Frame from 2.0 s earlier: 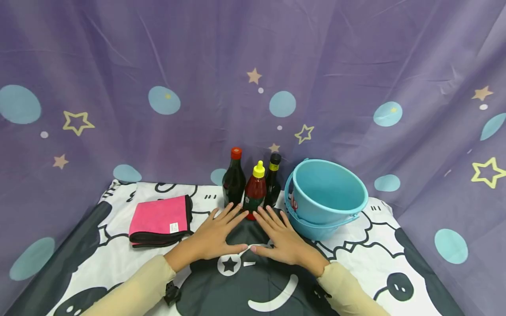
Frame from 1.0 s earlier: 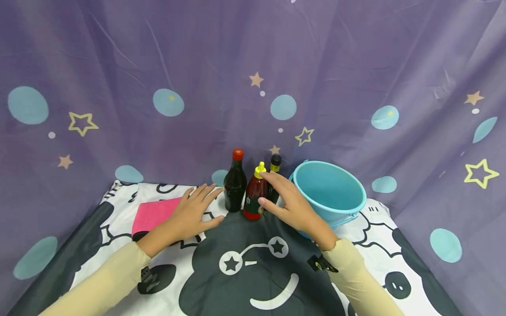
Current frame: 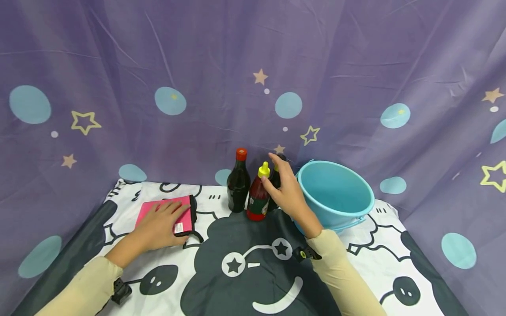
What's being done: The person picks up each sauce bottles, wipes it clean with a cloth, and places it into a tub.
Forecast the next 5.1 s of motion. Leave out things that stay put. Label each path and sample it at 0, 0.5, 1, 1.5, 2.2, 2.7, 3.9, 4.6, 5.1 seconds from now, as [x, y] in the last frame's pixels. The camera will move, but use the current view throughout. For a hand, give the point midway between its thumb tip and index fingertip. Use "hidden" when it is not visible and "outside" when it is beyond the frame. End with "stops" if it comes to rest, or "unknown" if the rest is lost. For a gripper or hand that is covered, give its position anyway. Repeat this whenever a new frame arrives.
red sauce bottle with yellow cap: [259, 194] [259, 194] [259, 194] [259, 194] [259, 194] [256, 197] [256, 200] [255, 212] [254, 214]
right hand: [260, 166] [258, 166] [256, 168] [252, 167] [251, 169] [252, 169] [250, 176] [248, 187] [247, 192]

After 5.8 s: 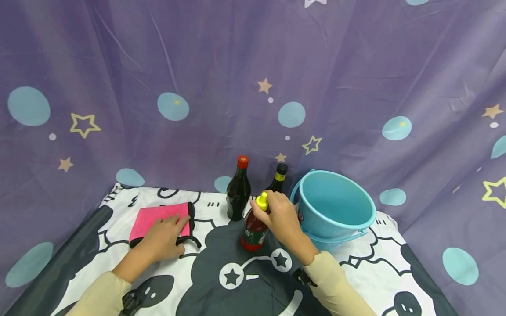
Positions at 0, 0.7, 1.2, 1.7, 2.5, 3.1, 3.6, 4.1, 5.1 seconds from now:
pink cloth with black trim: [161, 220] [161, 220] [161, 220] [163, 219] [163, 214] [175, 202] [205, 186] [232, 191] [246, 201]
left hand: [180, 232] [178, 229] [173, 225] [169, 222] [168, 213] [178, 198] [196, 182] [218, 189] [239, 205]
right hand: [252, 204] [248, 202] [251, 202] [250, 202] [250, 202] [250, 200] [254, 194] stops

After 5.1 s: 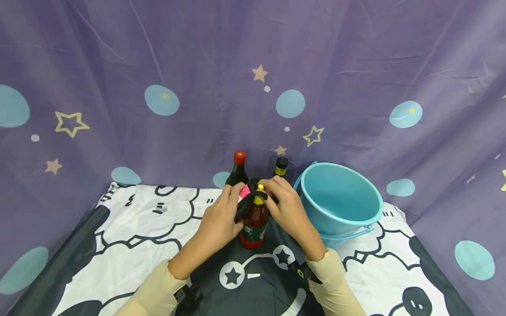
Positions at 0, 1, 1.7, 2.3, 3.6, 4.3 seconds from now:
pink cloth with black trim: [244, 199] [245, 200] [242, 207] [242, 209] stops
left hand: [237, 203] [240, 200] [237, 208] [234, 213] [239, 206] [231, 214]

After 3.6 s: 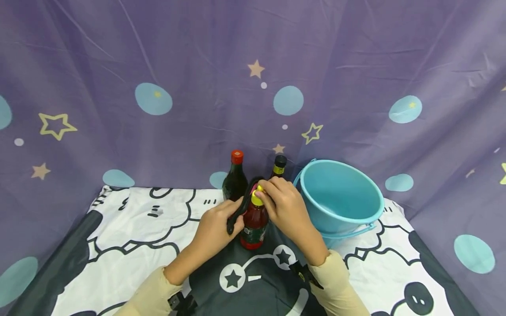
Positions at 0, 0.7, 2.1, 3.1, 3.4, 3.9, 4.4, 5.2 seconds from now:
pink cloth with black trim: [241, 210] [240, 212] [238, 217] [237, 217] [237, 213] [236, 223] [234, 225] [233, 227]
left hand: [238, 207] [230, 216] [226, 224] [227, 231] [227, 230] [228, 219] [226, 219] [221, 229]

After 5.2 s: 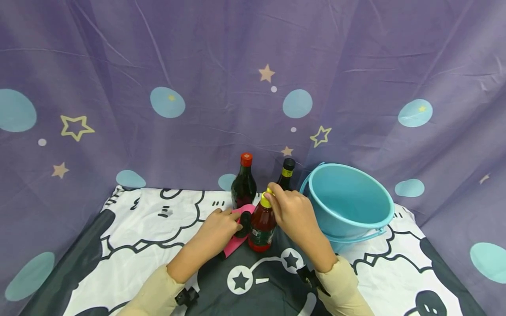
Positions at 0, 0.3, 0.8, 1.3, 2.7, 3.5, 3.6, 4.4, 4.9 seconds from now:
pink cloth with black trim: [241, 228] [240, 228] [240, 228] [231, 211] [251, 216] [249, 220] [247, 221] [243, 226] [242, 228]
left hand: [229, 229] [229, 226] [228, 223] [215, 194] [249, 214] [243, 216] [241, 217] [235, 223] [232, 229]

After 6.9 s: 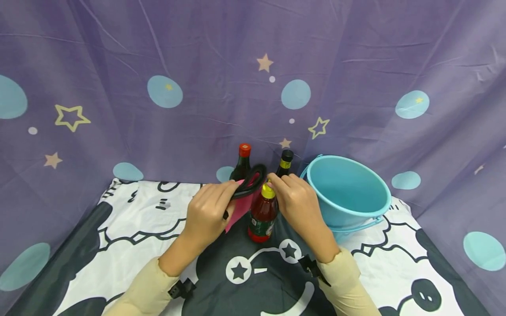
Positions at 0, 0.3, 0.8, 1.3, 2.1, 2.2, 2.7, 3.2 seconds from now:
pink cloth with black trim: [241, 197] [248, 202] [250, 206] [250, 205] [253, 195] stops
left hand: [228, 188] [238, 195] [245, 205] [248, 205] [241, 205] stops

